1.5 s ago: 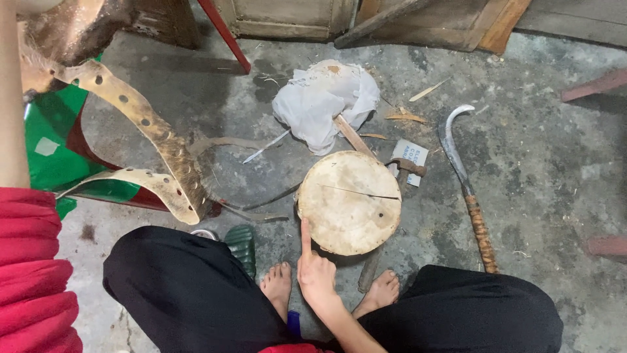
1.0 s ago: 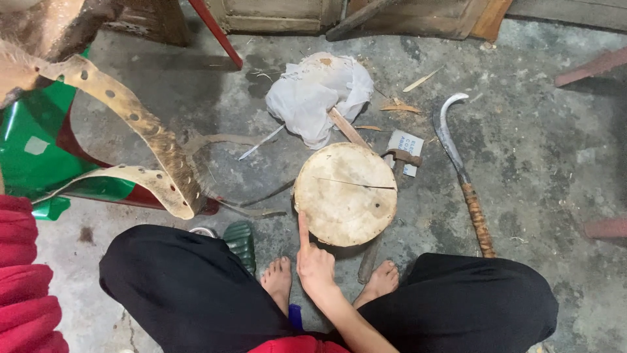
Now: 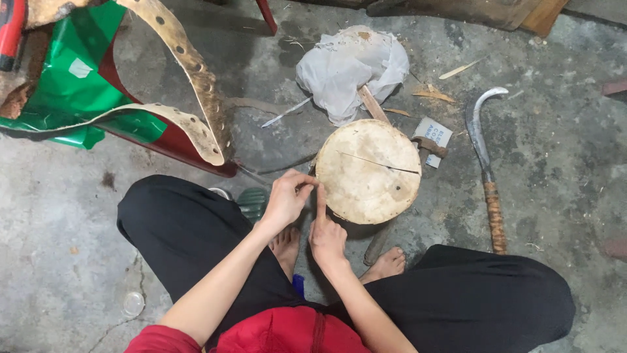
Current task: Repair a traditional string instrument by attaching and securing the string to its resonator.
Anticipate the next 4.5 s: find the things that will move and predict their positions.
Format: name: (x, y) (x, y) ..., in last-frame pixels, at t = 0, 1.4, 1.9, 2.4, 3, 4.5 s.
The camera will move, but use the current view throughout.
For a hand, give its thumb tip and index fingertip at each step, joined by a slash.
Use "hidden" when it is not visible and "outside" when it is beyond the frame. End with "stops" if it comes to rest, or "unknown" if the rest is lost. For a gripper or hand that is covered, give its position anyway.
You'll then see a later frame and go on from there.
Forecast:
left hand: (310, 187)/(316, 182) (308, 178)/(314, 174) (310, 181)/(318, 173) (313, 182)/(317, 168) (318, 183)/(321, 178) (314, 180)/(319, 177)

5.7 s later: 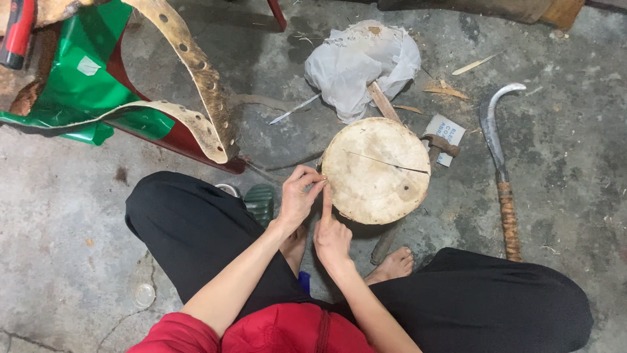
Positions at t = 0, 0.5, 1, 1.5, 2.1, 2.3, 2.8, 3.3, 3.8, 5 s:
claw hammer with wooden handle: (413, 197) (413, 197) (413, 197) (413, 199) (450, 198) (515, 189) (363, 232) (352, 236) stops
right hand: (323, 223)/(328, 186) (319, 221)/(329, 184) (434, 211)/(440, 198) (403, 216)/(409, 216) (437, 206)/(443, 211) (469, 225)/(477, 231) (362, 280)/(377, 262) (351, 283)/(365, 274) (351, 280)/(360, 278) (353, 285)/(366, 268)

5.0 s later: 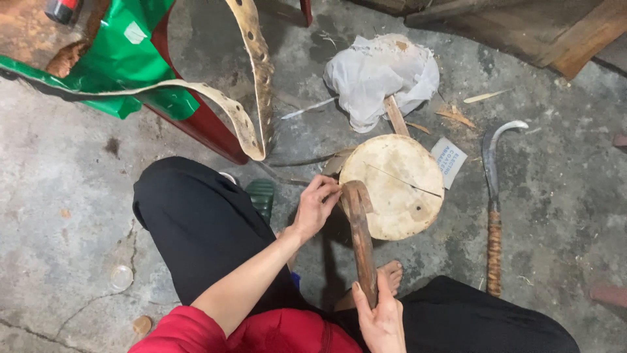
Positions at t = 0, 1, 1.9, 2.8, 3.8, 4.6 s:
round hide-covered instrument resonator: (392, 187) (392, 187) (399, 178) (390, 162) (390, 173) (390, 173)
claw hammer with wooden handle: (362, 243) (422, 220) (448, 166) stops
small thin nail: (341, 189) (337, 176) hidden hidden hidden (431, 122)
left hand: (339, 192)/(339, 190) (333, 178)/(335, 175) (329, 155)/(331, 153) (339, 128)/(342, 129) (340, 115)/(342, 112) (425, 125)/(433, 122)
right hand: (356, 288)/(369, 272) (429, 215)/(430, 215) (469, 192)/(439, 181) (455, 195)/(439, 183) (454, 165)/(454, 155) (435, 120)/(438, 116)

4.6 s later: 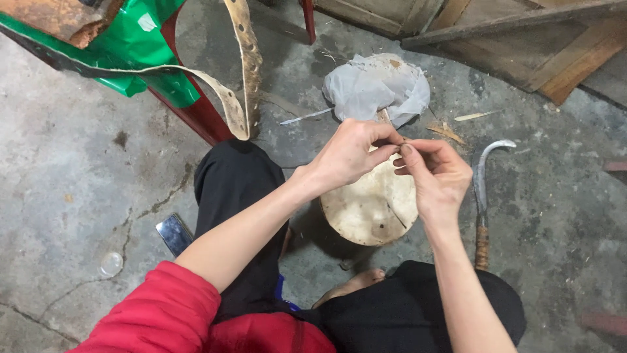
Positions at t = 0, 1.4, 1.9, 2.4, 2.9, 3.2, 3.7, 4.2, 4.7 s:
left hand: (395, 149)/(402, 147) (342, 175)/(343, 160) (349, 177)/(349, 160) (346, 172)/(348, 160) (349, 173)/(349, 159) (347, 175)/(344, 156) (346, 176)/(347, 157) (347, 176)/(347, 157) (348, 168)/(349, 159)
right hand: (405, 146)/(409, 142) (357, 173)/(358, 159) (362, 171)/(364, 160) stops

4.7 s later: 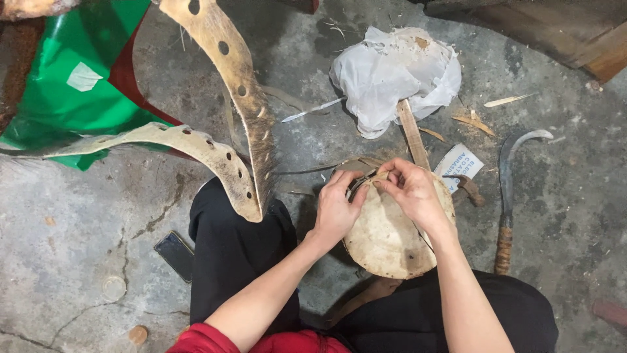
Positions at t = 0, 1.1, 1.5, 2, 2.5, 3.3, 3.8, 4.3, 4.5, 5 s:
left hand: (364, 187)/(364, 175) (360, 178)/(360, 174) (357, 177)/(358, 171) (357, 179)/(360, 170) (362, 180)/(365, 173) (360, 179)/(364, 171) (360, 176)/(367, 166) (362, 178)/(370, 168) (362, 178)/(370, 169) (385, 168)/(375, 166)
right hand: (377, 185)/(379, 174) (367, 177)/(364, 171) (364, 172)/(362, 167) (365, 170)/(364, 165) (382, 217)/(377, 182) (381, 210)/(378, 185) (421, 181)/(424, 182) stops

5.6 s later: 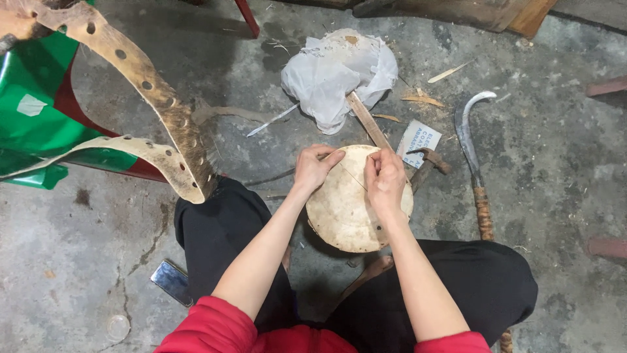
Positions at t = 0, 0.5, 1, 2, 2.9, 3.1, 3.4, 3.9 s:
left hand: (345, 154)/(340, 150) (343, 152)/(341, 153) (343, 151)/(342, 153) (342, 162)/(345, 150) (300, 220)/(310, 195) (307, 219)/(309, 197) (312, 258)/(315, 247) (311, 247)/(312, 246)
right hand: (370, 160)/(372, 162) (371, 157)/(373, 161) (371, 155)/(373, 160) (436, 170)/(405, 160) (401, 244)/(401, 234) (397, 250)/(398, 243) (319, 279)/(318, 269) (312, 265)/(313, 259)

